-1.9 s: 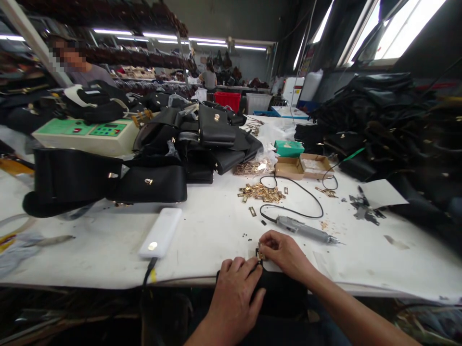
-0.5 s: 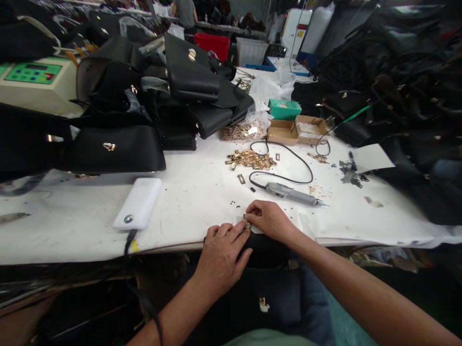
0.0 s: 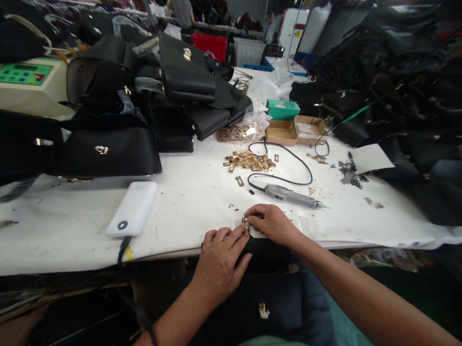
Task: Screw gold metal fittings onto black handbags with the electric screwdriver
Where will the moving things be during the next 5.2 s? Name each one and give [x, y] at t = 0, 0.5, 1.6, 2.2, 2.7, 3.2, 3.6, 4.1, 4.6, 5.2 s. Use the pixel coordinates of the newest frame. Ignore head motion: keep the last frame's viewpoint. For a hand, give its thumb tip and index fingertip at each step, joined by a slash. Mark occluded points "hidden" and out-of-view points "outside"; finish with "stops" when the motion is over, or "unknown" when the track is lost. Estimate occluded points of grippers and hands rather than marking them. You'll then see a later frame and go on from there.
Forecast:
gray electric screwdriver: [292, 196] [292, 196] [292, 196] [292, 196] [290, 193] [282, 175] [263, 183] [266, 181] [274, 194] [272, 193]
left hand: [247, 253]/[252, 235] [248, 253]/[252, 234] [248, 252]/[251, 232] [249, 252]/[251, 231] [252, 253]/[251, 233] [253, 254]/[252, 231] [253, 255]/[251, 229] [254, 254]/[252, 229] [250, 245]/[252, 231] [248, 244]/[252, 230]
right hand: [251, 220]/[245, 221] [249, 219]/[243, 220] [251, 222]/[247, 221] [251, 219]/[246, 218] [287, 197]/[287, 189] [262, 176]/[262, 184] [241, 185]/[245, 198] [245, 182]/[249, 195] [253, 190]/[257, 206] [249, 193]/[254, 209]

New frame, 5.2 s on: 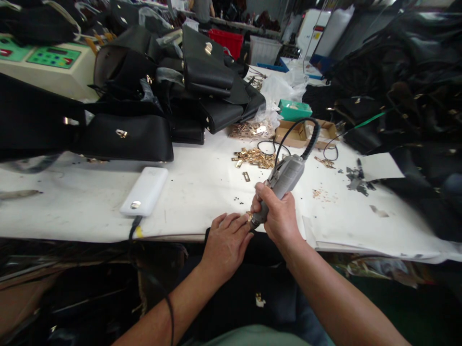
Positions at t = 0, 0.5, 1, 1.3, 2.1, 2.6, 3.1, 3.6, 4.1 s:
gray electric screwdriver: [280, 186] [292, 180] [279, 178] [277, 180] [273, 176] [244, 142] [228, 143] [290, 177] [296, 192]
black handbag with gold clasp: [256, 279] [256, 278] [253, 276] [253, 276] [255, 277] [254, 269] [252, 265] [252, 280] [256, 281]
right hand: [258, 185]/[260, 201] [268, 177]/[269, 193] [257, 177]/[258, 192] [253, 181]/[256, 195] [251, 180]/[253, 183] [227, 141]/[231, 152] [214, 141]/[220, 150] [267, 171]/[268, 186] [269, 190]/[270, 202]

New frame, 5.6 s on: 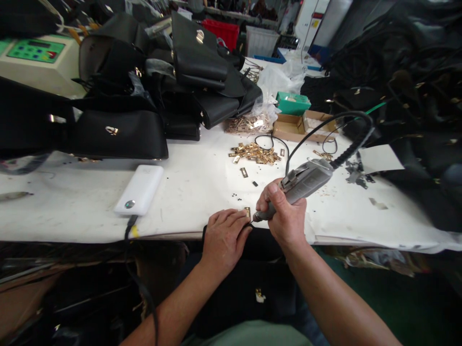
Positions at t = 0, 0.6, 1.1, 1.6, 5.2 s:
gray electric screwdriver: [297, 186] [290, 185] [286, 187] [281, 190] [262, 191]
right hand: [269, 186]/[271, 198] [260, 184]/[263, 195] [254, 188]/[257, 196] [247, 194]/[253, 205] [235, 127]/[236, 130]

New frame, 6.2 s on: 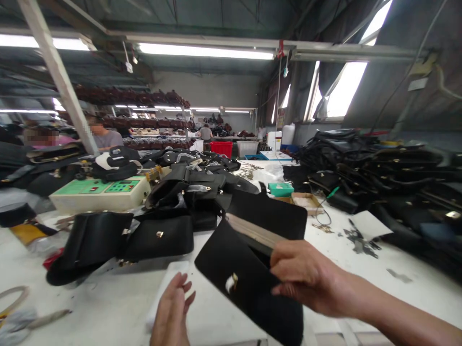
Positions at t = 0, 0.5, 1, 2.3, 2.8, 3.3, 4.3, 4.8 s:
black handbag with gold clasp: [253, 264] outside outside outside outside outside outside outside
gold rectangular metal fitting: hidden hidden hidden hidden [252, 239] [256, 236] [287, 310] [286, 314]
left hand: [175, 288]/[179, 276] [259, 310]/[244, 277] [297, 326]/[296, 330] [287, 332]/[294, 331] [288, 345]/[294, 339] [288, 343]/[293, 336] [289, 326]/[289, 315] [287, 322]/[289, 318]
right hand: [275, 293]/[285, 302] outside outside [338, 301]/[330, 299] [250, 248]/[251, 244] [257, 231]/[257, 239] [295, 306]/[296, 312] [296, 321]/[291, 327]

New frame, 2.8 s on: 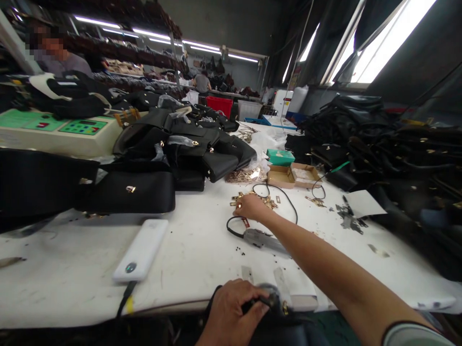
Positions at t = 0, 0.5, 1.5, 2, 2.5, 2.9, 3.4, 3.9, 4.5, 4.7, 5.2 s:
black handbag with gold clasp: [267, 331] [274, 332] outside outside outside outside outside outside outside outside outside
gold rectangular metal fitting: [239, 205] [244, 203] [269, 285] [267, 286] [264, 281] [265, 285] [267, 283] [269, 304] [261, 283] [259, 279] [260, 279]
left hand: [262, 308]/[269, 302] [262, 306]/[269, 300] [267, 297]/[268, 283] [266, 293]/[268, 286] [265, 290]/[267, 285] [264, 288]/[268, 287] [268, 300]/[265, 279] [268, 331]/outside [260, 298]/[259, 298] [260, 296]/[261, 295] [261, 300]/[263, 293]
right hand: [236, 213]/[238, 210] [247, 198]/[246, 207] [280, 283]/[278, 286] [276, 294]/[270, 297] [270, 288]/[263, 285] [271, 288]/[264, 288] [272, 278]/[268, 282] [276, 306]/[271, 307] [265, 280]/[262, 282] [264, 278]/[261, 280] [266, 274]/[260, 267]

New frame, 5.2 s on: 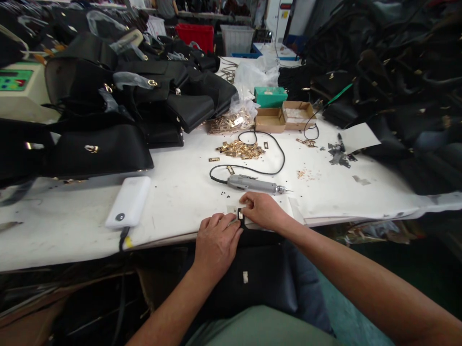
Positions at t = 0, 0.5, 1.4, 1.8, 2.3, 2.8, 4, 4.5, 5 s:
black handbag with gold clasp: [248, 269] [247, 267] [248, 267] [247, 267] [246, 265] [246, 266] [249, 247] [249, 249] [245, 269]
left hand: [238, 228]/[241, 223] [239, 228]/[241, 223] [240, 237]/[244, 224] stops
right hand: [245, 210]/[240, 205] [248, 218]/[240, 207] [239, 217]/[237, 205] [247, 212]/[242, 207] [244, 211]/[242, 210] [240, 211]/[242, 210] [230, 173]/[224, 163] [231, 170]/[228, 165] [231, 163]/[232, 162]

